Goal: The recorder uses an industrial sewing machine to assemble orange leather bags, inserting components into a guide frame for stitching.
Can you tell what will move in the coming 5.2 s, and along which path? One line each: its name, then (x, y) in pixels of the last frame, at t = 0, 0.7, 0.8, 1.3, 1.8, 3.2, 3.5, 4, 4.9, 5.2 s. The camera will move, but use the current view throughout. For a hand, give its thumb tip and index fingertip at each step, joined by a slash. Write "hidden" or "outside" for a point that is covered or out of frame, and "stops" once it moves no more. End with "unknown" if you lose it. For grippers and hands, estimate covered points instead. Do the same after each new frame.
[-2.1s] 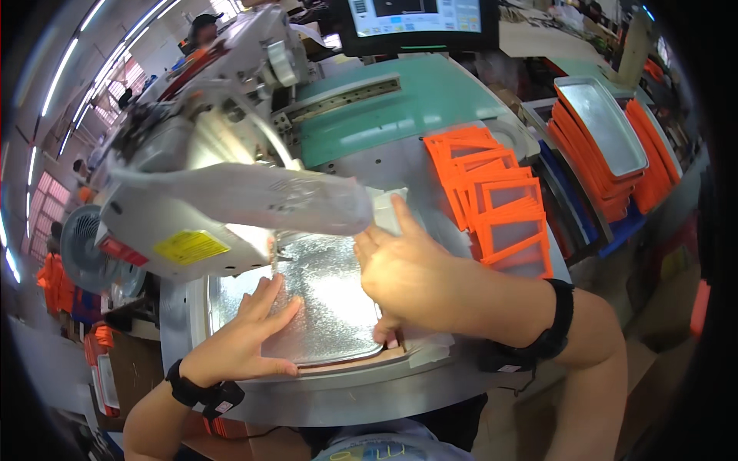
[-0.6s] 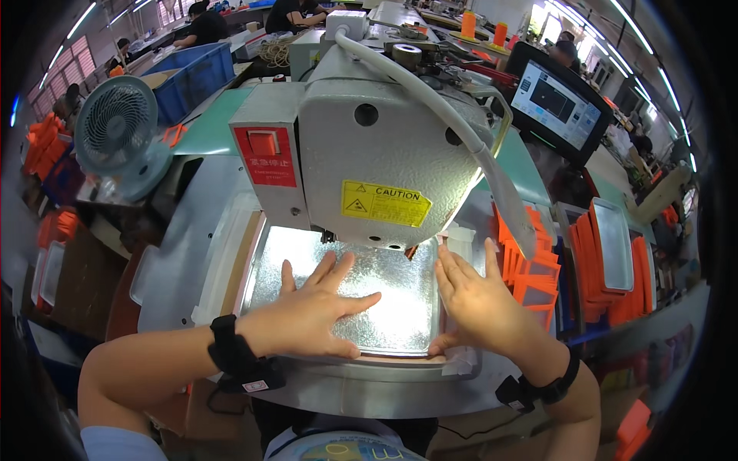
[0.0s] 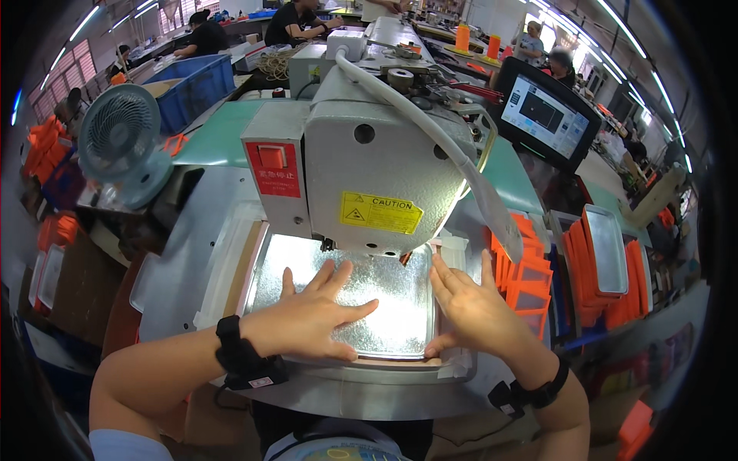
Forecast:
orange bag shell with silver lining: (344, 296) (343, 302) (342, 302) (341, 301) (340, 302) (317, 268) (333, 277) (369, 281) (372, 286) (343, 306)
right hand: (429, 358)/(438, 270) (431, 357)/(439, 271) (431, 357)/(439, 270) (429, 357)/(437, 270) (430, 358)/(438, 272) (389, 324)/(396, 264) (391, 296)/(396, 258) (415, 294)/(405, 236) (425, 299)/(426, 237) (427, 363)/(439, 277)

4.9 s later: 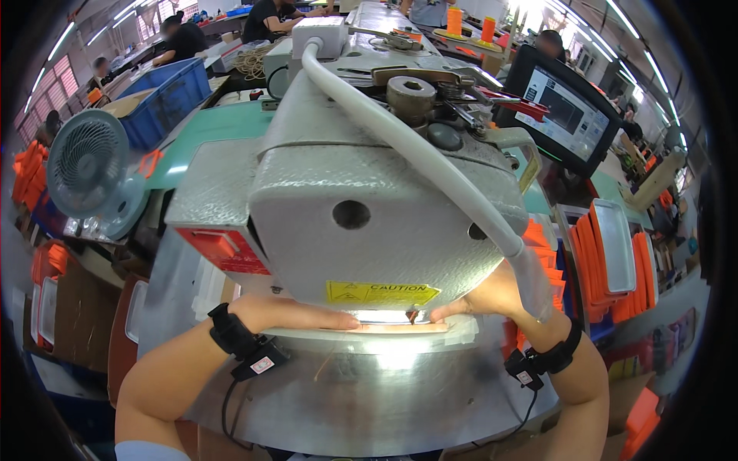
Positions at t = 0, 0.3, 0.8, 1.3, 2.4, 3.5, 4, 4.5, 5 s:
orange bag shell with silver lining: (375, 316) (344, 339) (340, 332) (316, 328) (269, 309) (159, 313) (218, 279) (194, 303) (167, 331)
left hand: (360, 328)/(350, 304) (361, 397)/(343, 311) (251, 332)/(236, 296) (223, 336)/(218, 305) (297, 369)/(283, 333) (176, 390)/(174, 364) (213, 358)/(213, 328) (188, 357)/(190, 332) (174, 372)/(169, 340)
right hand: (433, 325)/(431, 254) (437, 391)/(448, 301) (430, 363)/(448, 291) (413, 335)/(420, 294) (377, 335)/(372, 296) (351, 389)/(334, 371) (422, 300)/(427, 305) (360, 364)/(346, 338) (392, 366)/(392, 355)

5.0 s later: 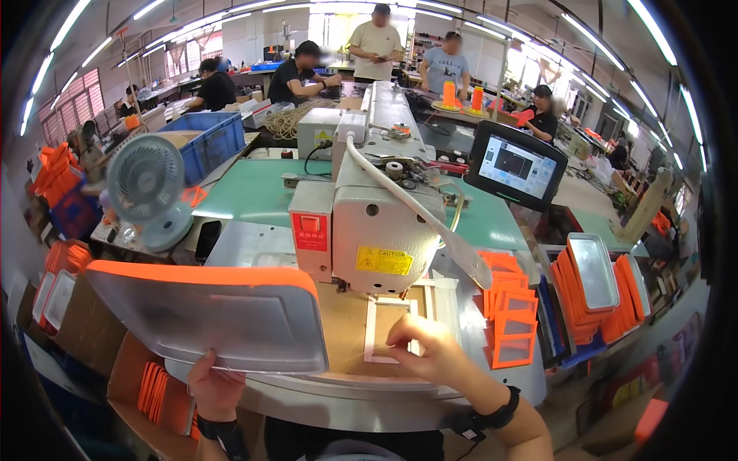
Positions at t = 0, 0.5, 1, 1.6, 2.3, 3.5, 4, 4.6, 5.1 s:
orange bag shell with silver lining: (213, 317) (247, 278) (217, 281) (174, 328) (175, 329) (184, 328) (167, 314) stops
left hand: (211, 350)/(212, 325) (235, 331)/(232, 312) (202, 335)/(206, 320) (198, 332)/(227, 310) (196, 333)/(219, 311) (166, 347)/(157, 346) (331, 383)/(353, 353) (281, 320)/(288, 283) (294, 348)/(309, 315)
right hand: (390, 349)/(389, 338) (406, 291)/(407, 299) (369, 389)/(356, 381) (371, 383)/(364, 380) (370, 382)/(362, 381) (425, 391)/(416, 385) (372, 407)/(369, 373) (517, 357)/(532, 349) (543, 347)/(546, 345)

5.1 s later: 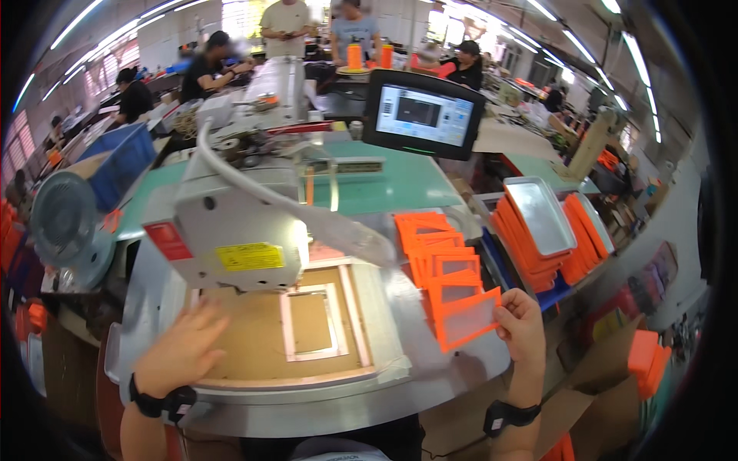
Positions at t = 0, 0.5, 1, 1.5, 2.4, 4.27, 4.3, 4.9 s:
orange bag shell with silver lining: (540, 217) (540, 217) (540, 217) (540, 217) (540, 217) (555, 278) (547, 298) (235, 369)
orange-bordered clear window pocket: (469, 319) (320, 316) (306, 322) (307, 324) (308, 317) (308, 322) (307, 322) (292, 303)
left hand: (221, 359)/(226, 322) (272, 342)/(290, 328) (291, 352)/(300, 320) (295, 348)/(303, 314) (305, 369)/(329, 347) (303, 363)/(320, 333) (296, 365)/(314, 333) (199, 404)/(186, 384)
right hand: (494, 310)/(498, 308) (330, 288)/(328, 280) (323, 298)/(314, 285) (347, 307)/(333, 297) (342, 333)/(328, 297) (631, 314)/(631, 316) (630, 321)/(632, 322) (392, 383)/(401, 366)

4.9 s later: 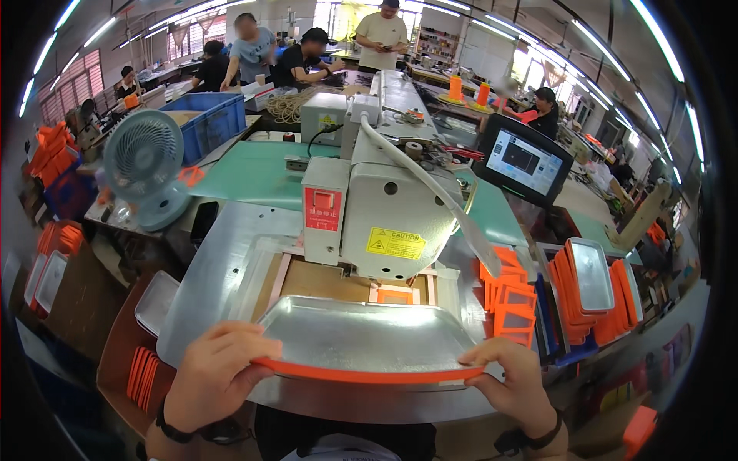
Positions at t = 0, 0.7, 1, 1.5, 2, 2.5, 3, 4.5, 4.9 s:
orange bag shell with silver lining: (367, 340) (354, 309) (358, 313) (358, 315) (365, 313) (366, 311) (399, 309) (425, 303) (366, 312)
left hand: (276, 374)/(273, 351) (278, 350)/(283, 342) (280, 354)/(287, 346) (313, 369)/(300, 352) (337, 358)/(354, 302) (346, 368)/(374, 320) (347, 378)/(366, 323) (342, 379)/(361, 324) (352, 377)/(373, 326)
right hand: (464, 381)/(477, 366) (427, 366)/(430, 356) (424, 370)/(425, 361) (429, 368)/(426, 363) (428, 370)/(423, 363) (425, 371)/(422, 363) (439, 324)/(434, 294) (418, 332)/(423, 316) (427, 358)/(432, 307)

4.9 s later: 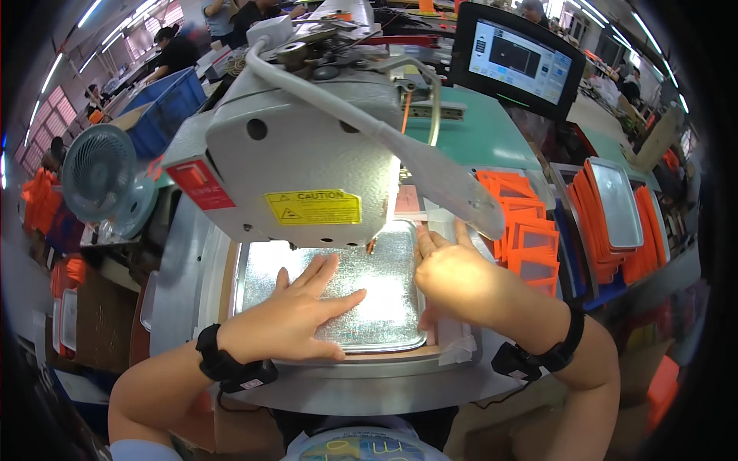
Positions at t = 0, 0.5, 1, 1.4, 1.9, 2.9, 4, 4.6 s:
orange bag shell with silver lining: (332, 290) (333, 294) (333, 291) (335, 295) (327, 296) (316, 291) (317, 271) (361, 276)
right hand: (430, 327)/(431, 261) (435, 327)/(430, 244) (439, 332)/(434, 241) (434, 338)/(433, 246) (430, 338)/(426, 246) (413, 338)/(413, 247) (389, 296)/(390, 249) (425, 248)/(426, 218)

